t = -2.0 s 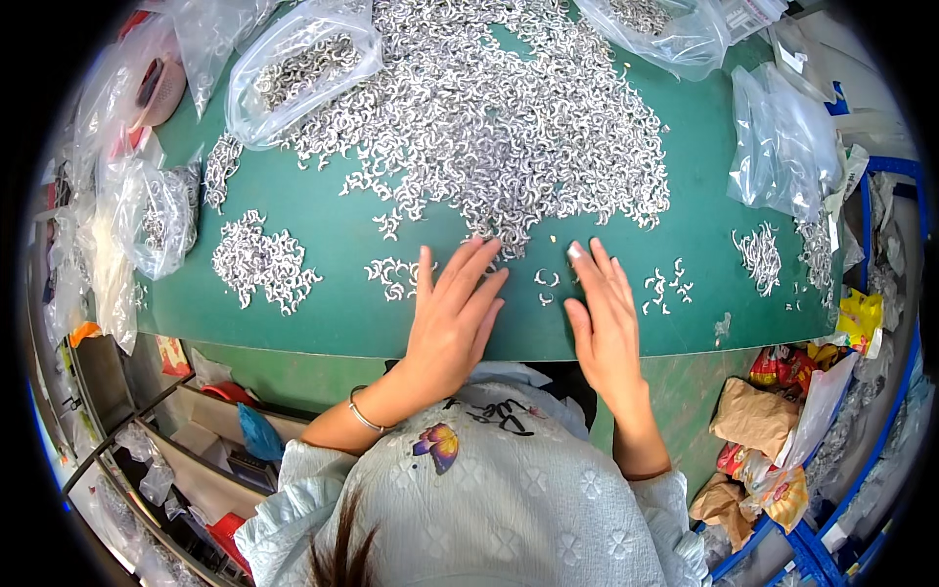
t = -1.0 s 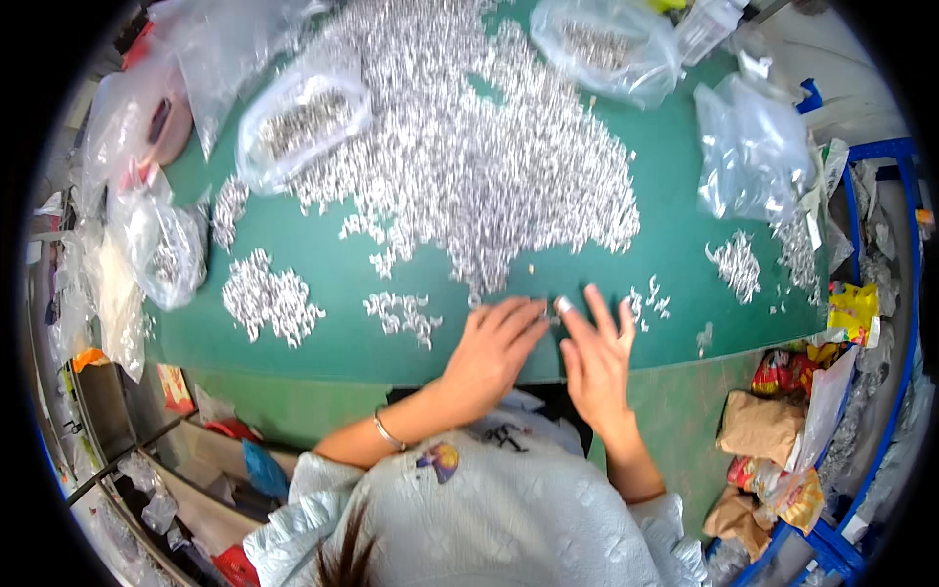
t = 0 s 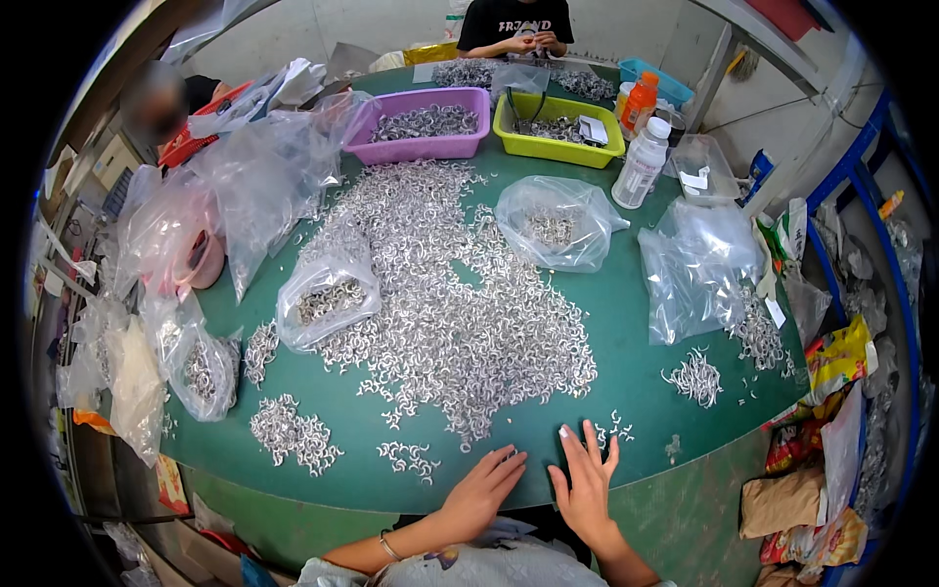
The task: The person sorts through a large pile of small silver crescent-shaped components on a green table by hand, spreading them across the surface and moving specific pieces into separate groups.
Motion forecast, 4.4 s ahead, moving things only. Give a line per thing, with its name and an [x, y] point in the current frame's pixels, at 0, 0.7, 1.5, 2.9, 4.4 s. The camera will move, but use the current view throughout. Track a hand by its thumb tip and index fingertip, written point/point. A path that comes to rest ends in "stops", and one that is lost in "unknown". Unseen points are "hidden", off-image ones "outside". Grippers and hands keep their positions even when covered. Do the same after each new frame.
left hand: [497, 496]/[522, 465] [494, 492]/[516, 469] [449, 485]/[455, 474] [436, 468]/[420, 441] [409, 449]/[402, 446]
right hand: [553, 468]/[563, 435] [551, 462]/[558, 438] [552, 458]/[554, 443] stops

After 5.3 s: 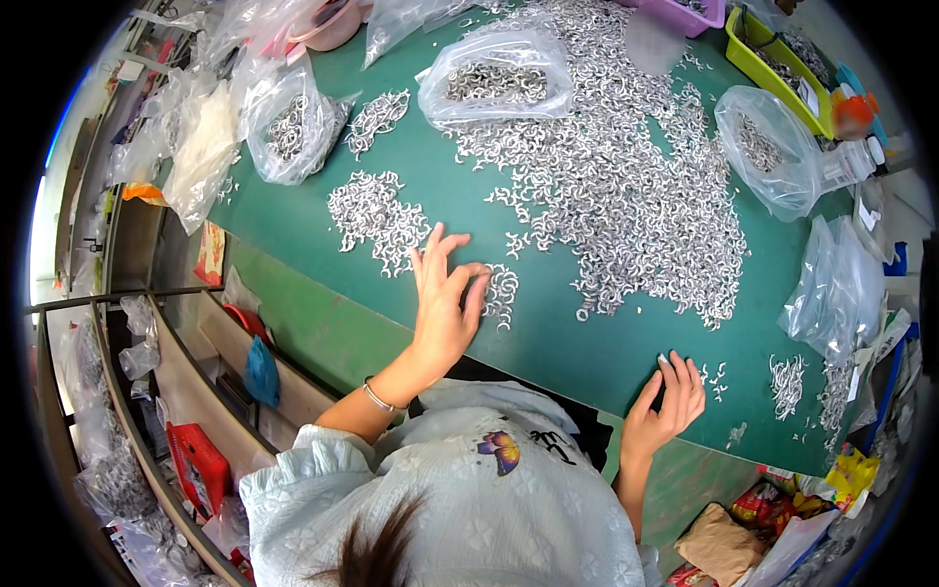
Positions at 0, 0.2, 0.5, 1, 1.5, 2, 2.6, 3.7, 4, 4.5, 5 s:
left hand: [480, 280]/[484, 274] [469, 273]/[474, 267] [476, 273]/[476, 265] [572, 359]/[576, 347] [575, 366]/[580, 353] [575, 369]/[581, 356] [579, 372]/[581, 358] [582, 368]/[584, 358] [588, 368]/[589, 367] [502, 335]/[502, 327] [492, 311]/[500, 291]

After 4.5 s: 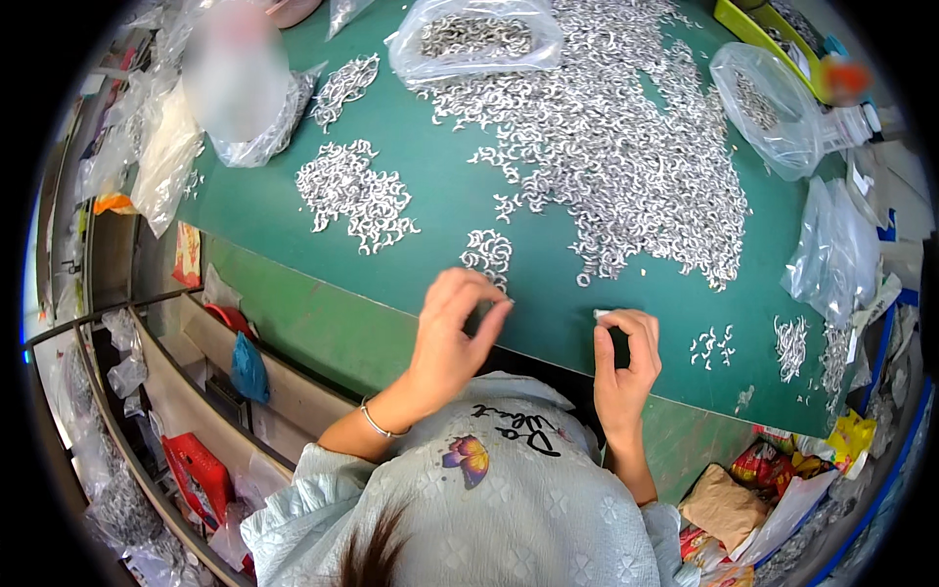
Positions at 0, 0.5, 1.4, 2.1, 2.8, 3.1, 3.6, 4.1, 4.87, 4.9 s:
small cluster of silver crescent pieces: [487, 255] [494, 260] [489, 265] [448, 235] [434, 228] stops
left hand: [498, 306]/[498, 297] [485, 281]/[493, 258] [487, 337]/[489, 315] [483, 287]/[497, 265] [561, 264]/[571, 215] [552, 296]/[574, 260] [598, 296]/[625, 236] [636, 291]/[666, 239] [627, 220]/[650, 189] [626, 219]/[650, 188]
right hand: [596, 326]/[603, 318] [529, 320]/[527, 277] [534, 321]/[546, 270] [549, 272]/[561, 221] [636, 252]/[643, 221] [581, 284]/[575, 236] [607, 287]/[625, 241] [657, 342]/[693, 305] [627, 296]/[672, 264] [612, 305]/[657, 268]

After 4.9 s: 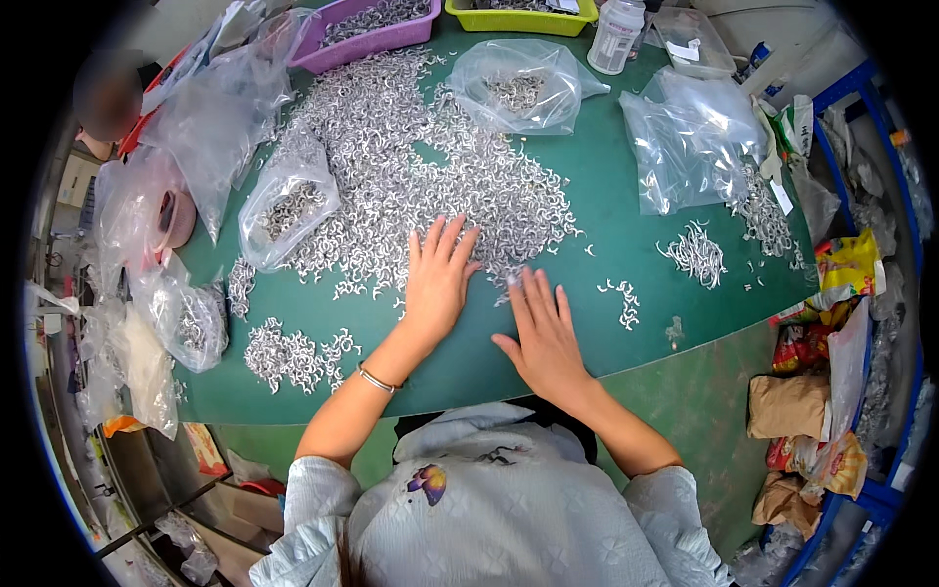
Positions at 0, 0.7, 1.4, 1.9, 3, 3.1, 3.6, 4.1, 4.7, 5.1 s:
tiny silver metal bit: hidden hidden hidden hidden hidden hidden hidden hidden [401, 358] [282, 366]
left hand: [474, 263]/[474, 229] [465, 353]/[480, 328] [432, 317]/[438, 297] [476, 358]/[480, 337] [496, 381]/[495, 364] [493, 380]/[493, 365] [461, 345]/[463, 329] [460, 346]/[463, 335] [399, 369]/[403, 355] [289, 370]/[285, 361]
right hand: [495, 336]/[515, 286] [511, 313]/[519, 268] [534, 330]/[537, 291] [514, 385]/[504, 349] [528, 383]/[521, 348] [520, 391]/[509, 357] [519, 358]/[509, 337] [518, 340]/[512, 321] [497, 352]/[482, 336] [499, 360]/[488, 333]

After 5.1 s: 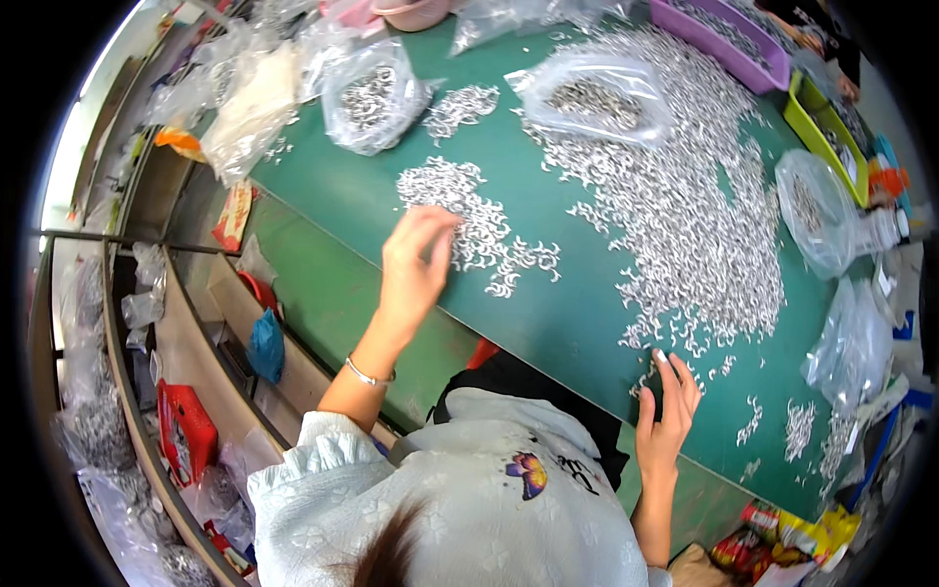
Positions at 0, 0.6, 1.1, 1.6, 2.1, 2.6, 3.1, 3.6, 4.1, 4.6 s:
tiny silver metal bit: [456, 223] [356, 179] [359, 187] stops
left hand: [448, 231]/[456, 220] [351, 183]/[353, 171] [574, 352]/[596, 339] [617, 364]/[631, 358] [629, 374]/[656, 365] [659, 366]/[679, 354] [615, 410]/[638, 396] [628, 393]/[651, 382] [671, 381]/[701, 371] [675, 379]/[702, 371]
right hand: [643, 388]/[659, 360] [657, 391]/[666, 365] [651, 390]/[657, 365] [674, 399]/[692, 374] [669, 412]/[687, 382] [653, 413]/[674, 382] [660, 416]/[697, 382] [636, 431]/[682, 392] [686, 397]/[723, 366] [696, 401]/[723, 378]

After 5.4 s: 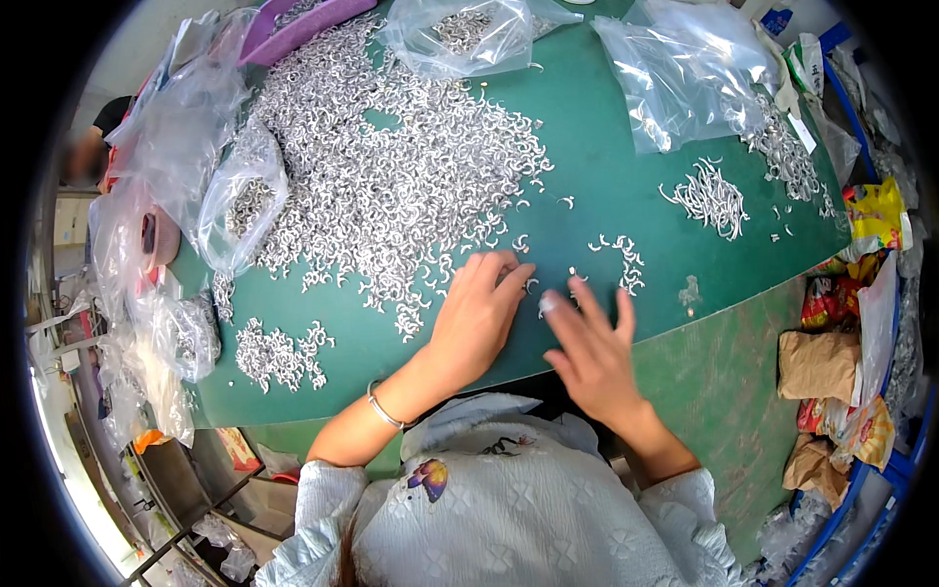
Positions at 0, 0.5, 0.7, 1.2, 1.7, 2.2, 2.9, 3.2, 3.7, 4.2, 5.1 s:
silver crescent piece: hidden hidden hidden hidden hidden [539, 249] [543, 256] [541, 261] [538, 280] [520, 299] [592, 244]
left hand: [516, 296]/[528, 269] [521, 337]/[529, 324] [515, 341]/[521, 329] [498, 319]/[505, 297] [517, 273]/[520, 242] [523, 262]/[533, 235] [535, 266]/[542, 249] [533, 272]/[539, 263] [529, 292]/[533, 278] [523, 313]/[517, 303] [551, 251]/[556, 245]
right hand: [555, 342]/[563, 294] [554, 325]/[563, 273] [524, 312]/[520, 262] [543, 290]/[539, 246] [556, 266]/[548, 222] [548, 265]/[543, 234] [548, 263]/[554, 245] [542, 269]/[549, 246] [540, 287]/[542, 262] [535, 310]/[523, 283] [602, 256]/[599, 232]

